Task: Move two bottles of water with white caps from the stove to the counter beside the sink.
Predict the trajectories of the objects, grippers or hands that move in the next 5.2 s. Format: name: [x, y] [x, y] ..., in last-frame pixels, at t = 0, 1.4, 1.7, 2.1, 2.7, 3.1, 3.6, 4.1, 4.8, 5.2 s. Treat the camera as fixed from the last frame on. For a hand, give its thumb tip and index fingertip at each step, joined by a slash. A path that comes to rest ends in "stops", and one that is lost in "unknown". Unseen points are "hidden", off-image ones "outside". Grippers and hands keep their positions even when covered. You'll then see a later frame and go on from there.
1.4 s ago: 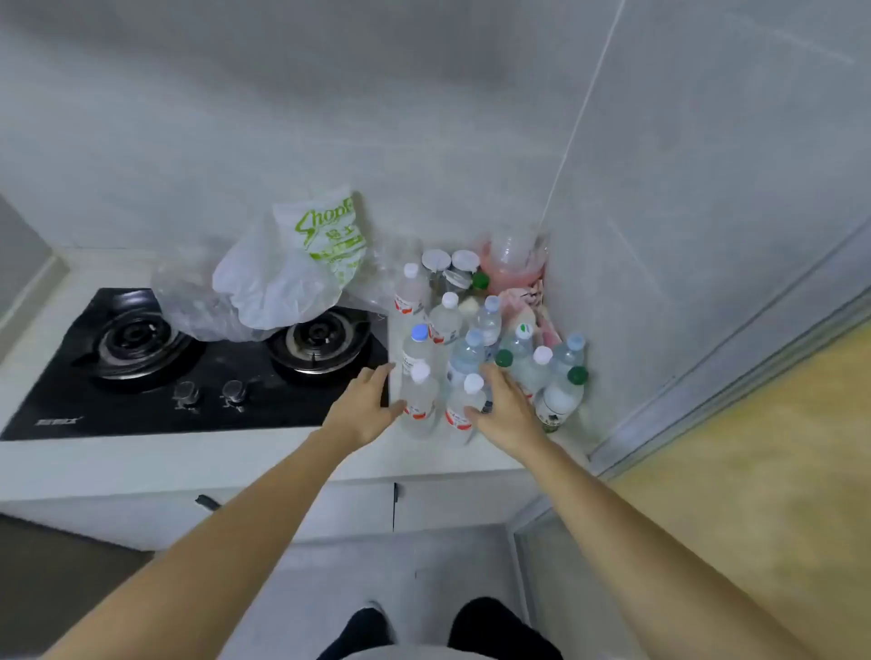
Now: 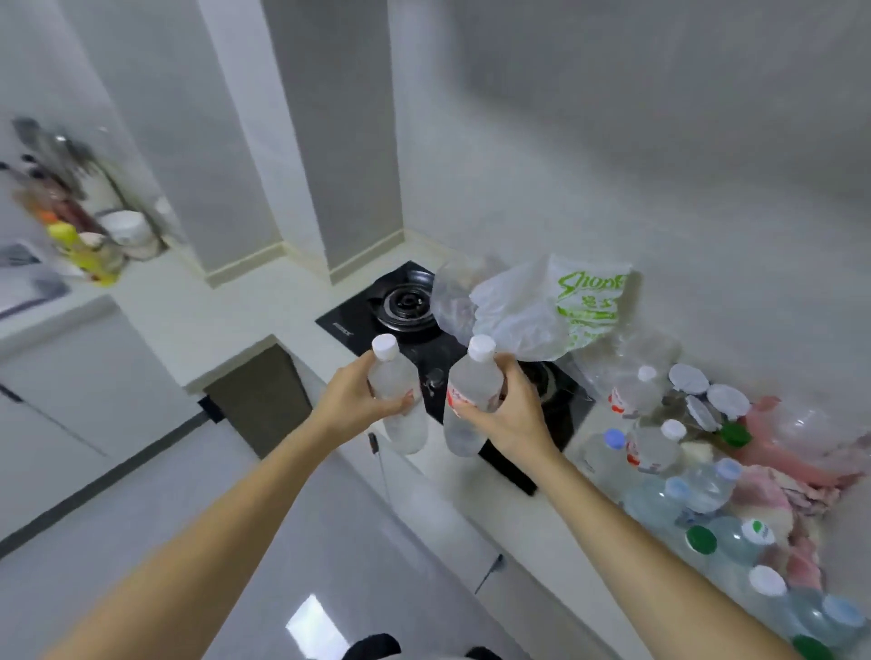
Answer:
white-capped water bottle with red label: [399, 397] outside outside outside outside outside outside outside outside outside
white-capped water bottle with red label: [471, 397] outside outside outside outside outside outside outside outside outside
left hand: [416, 396]/[400, 366] outside outside outside outside outside outside outside outside outside
right hand: [451, 402]/[478, 367] outside outside outside outside outside outside outside outside outside

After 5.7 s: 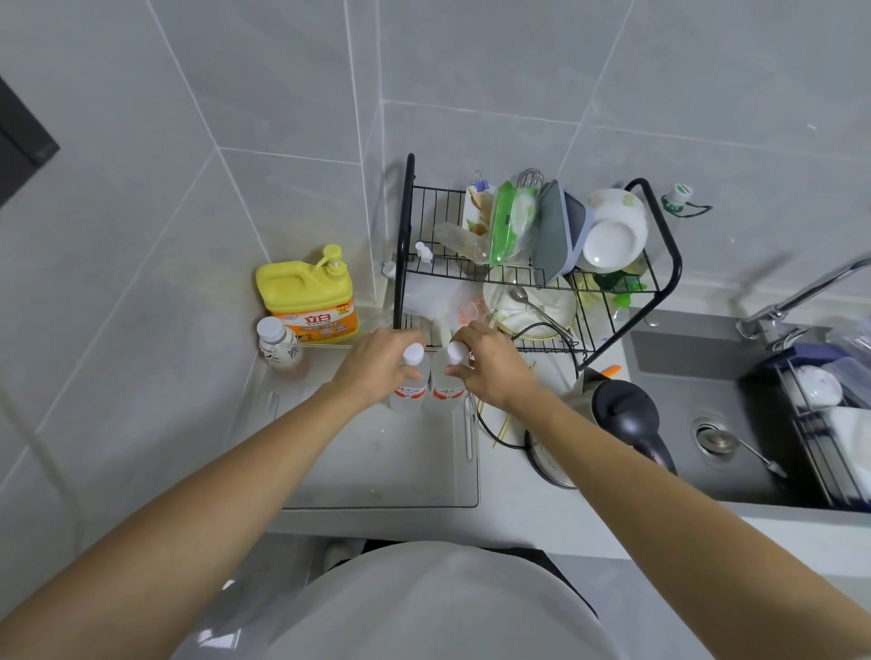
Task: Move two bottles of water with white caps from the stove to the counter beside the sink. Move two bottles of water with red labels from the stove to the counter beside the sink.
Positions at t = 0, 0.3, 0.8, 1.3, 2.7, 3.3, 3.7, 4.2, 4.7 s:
left hand: [421, 377]/[415, 355] [418, 378]/[414, 353] [406, 387]/[406, 361] [428, 357]/[412, 315] unknown
right hand: [447, 371]/[456, 349] [443, 371]/[453, 349] [442, 373]/[453, 354] [451, 358]/[461, 320] unknown

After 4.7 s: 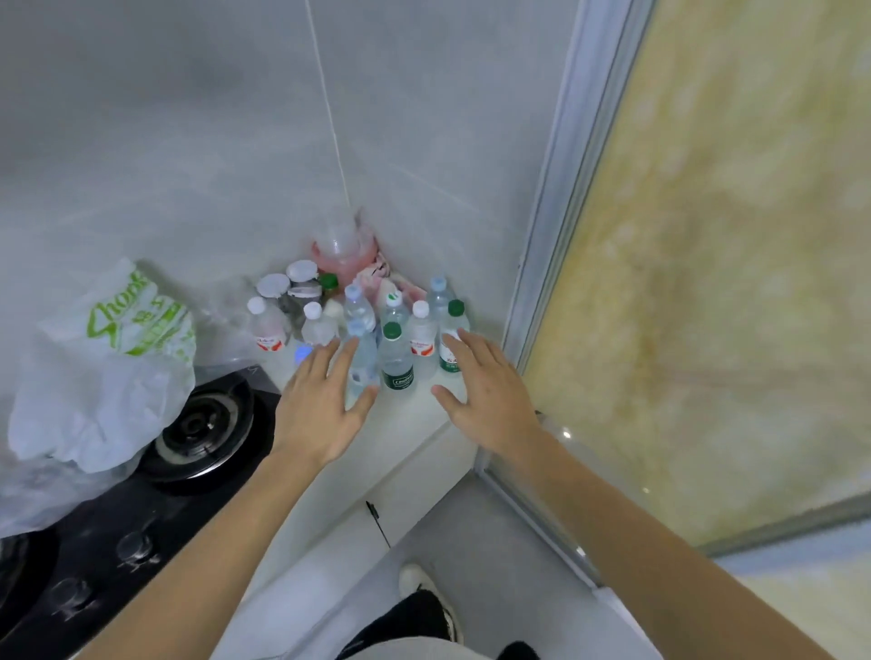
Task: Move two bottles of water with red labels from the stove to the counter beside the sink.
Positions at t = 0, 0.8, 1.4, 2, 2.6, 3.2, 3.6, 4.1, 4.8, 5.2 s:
white-capped water bottle with red label: [269, 331] [269, 331] [275, 339] [219, 239] outside hidden hidden hidden hidden hidden
white-capped water bottle with red label: [422, 337] [422, 337] [420, 323] [358, 171] [211, 404] hidden hidden hidden hidden hidden
left hand: [372, 384]/[352, 340] [275, 320]/[257, 294] [267, 312]/[254, 304] [207, 182]/[183, 181] outside unknown
right hand: [437, 385]/[449, 336] [413, 318]/[421, 310] [412, 304]/[423, 298] [341, 116]/[354, 114] [74, 348]/[119, 330] unknown

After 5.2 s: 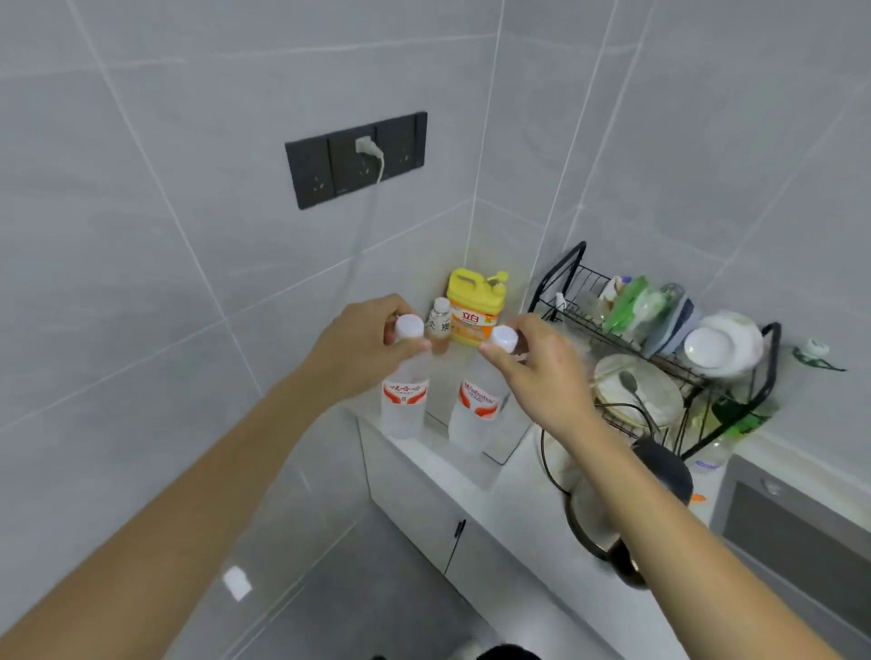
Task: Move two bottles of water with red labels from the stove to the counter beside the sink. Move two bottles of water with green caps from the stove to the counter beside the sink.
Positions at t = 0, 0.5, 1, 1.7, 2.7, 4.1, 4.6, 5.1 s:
white-capped water bottle with red label: [406, 381] [437, 315] [444, 310] [451, 314] [458, 314] [472, 298] hidden hidden
white-capped water bottle with red label: [483, 391] [469, 325] [465, 327] [476, 332] [478, 334] [494, 308] hidden hidden
left hand: [429, 343]/[411, 334] [448, 312]/[440, 304] [459, 317]/[458, 316] [463, 322]/[460, 315] [469, 332]/[469, 313] [666, 336]/[690, 301] outside unknown
right hand: [482, 343]/[501, 343] [463, 307]/[485, 309] [473, 325]/[492, 324] [483, 332]/[495, 326] [482, 340]/[491, 331] [673, 360]/[731, 353] outside unknown

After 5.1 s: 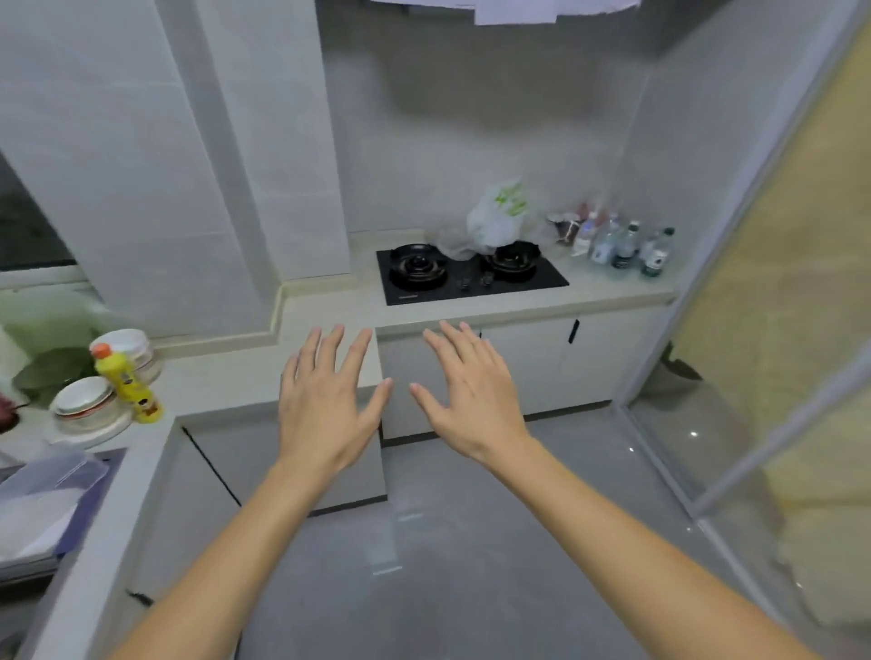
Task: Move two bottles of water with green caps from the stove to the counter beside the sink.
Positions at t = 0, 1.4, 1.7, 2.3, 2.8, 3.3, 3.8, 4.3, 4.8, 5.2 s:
green-capped water bottle with dark green label: [626, 248] [626, 248] [626, 248] [626, 248] [636, 228] [633, 203] [551, 271] [400, 482] outside hidden
green-capped water bottle with white and green label: [657, 254] [657, 254] [657, 254] [657, 254] [663, 238] [643, 203] [537, 276] [369, 432] outside hidden
left hand: [389, 376]/[365, 328] [648, 213]/[636, 201] [655, 215]/[646, 205] [642, 233]/[634, 232] [646, 212]/[640, 209] [647, 171]/[640, 175] [565, 227]/[563, 233] [392, 398]/[394, 432] unknown
right hand: [415, 380]/[431, 328] [675, 225]/[685, 210] [676, 228]/[682, 214] [669, 232]/[671, 229] [668, 215]/[676, 211] [653, 174]/[660, 172] [553, 242]/[550, 238] [376, 395]/[362, 384] outside unknown

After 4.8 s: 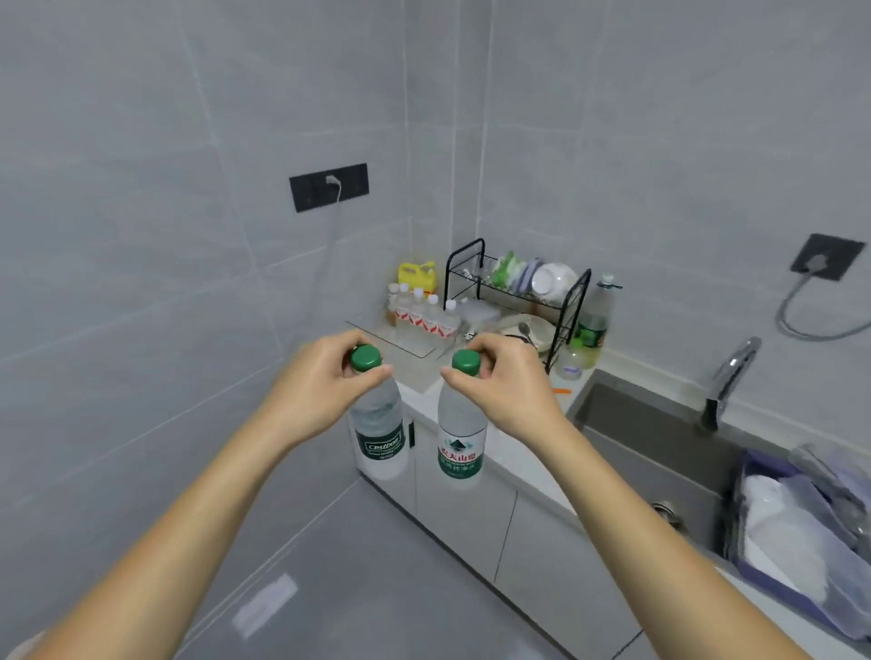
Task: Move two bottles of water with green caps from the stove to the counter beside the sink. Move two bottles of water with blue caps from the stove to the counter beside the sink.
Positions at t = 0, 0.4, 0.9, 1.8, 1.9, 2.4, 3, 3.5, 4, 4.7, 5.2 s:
green-capped water bottle with dark green label: [376, 415] [351, 316] [389, 281] [410, 313] [411, 314] [413, 316] [412, 313] stops
green-capped water bottle with white and green label: [463, 420] [402, 315] [419, 282] [428, 321] [430, 322] [427, 322] [428, 322] [427, 320] stops
left hand: [390, 365]/[373, 370] [367, 287]/[352, 286] [395, 263]/[387, 262] [421, 307]/[418, 302] [424, 308]/[421, 304] [421, 314]/[422, 306] [421, 313]/[420, 303] [420, 314]/[420, 305] [420, 315]/[420, 306] [424, 291]/[426, 285] [455, 256]/[471, 241]
right hand: [443, 368]/[461, 369] [398, 287]/[411, 288] [414, 263]/[424, 262] [431, 313]/[439, 312] [434, 314]/[442, 313] [430, 316]/[438, 314] [433, 318]/[439, 315] [432, 319]/[439, 314] [433, 317]/[441, 316] [429, 301]/[444, 301] [462, 272]/[488, 267]

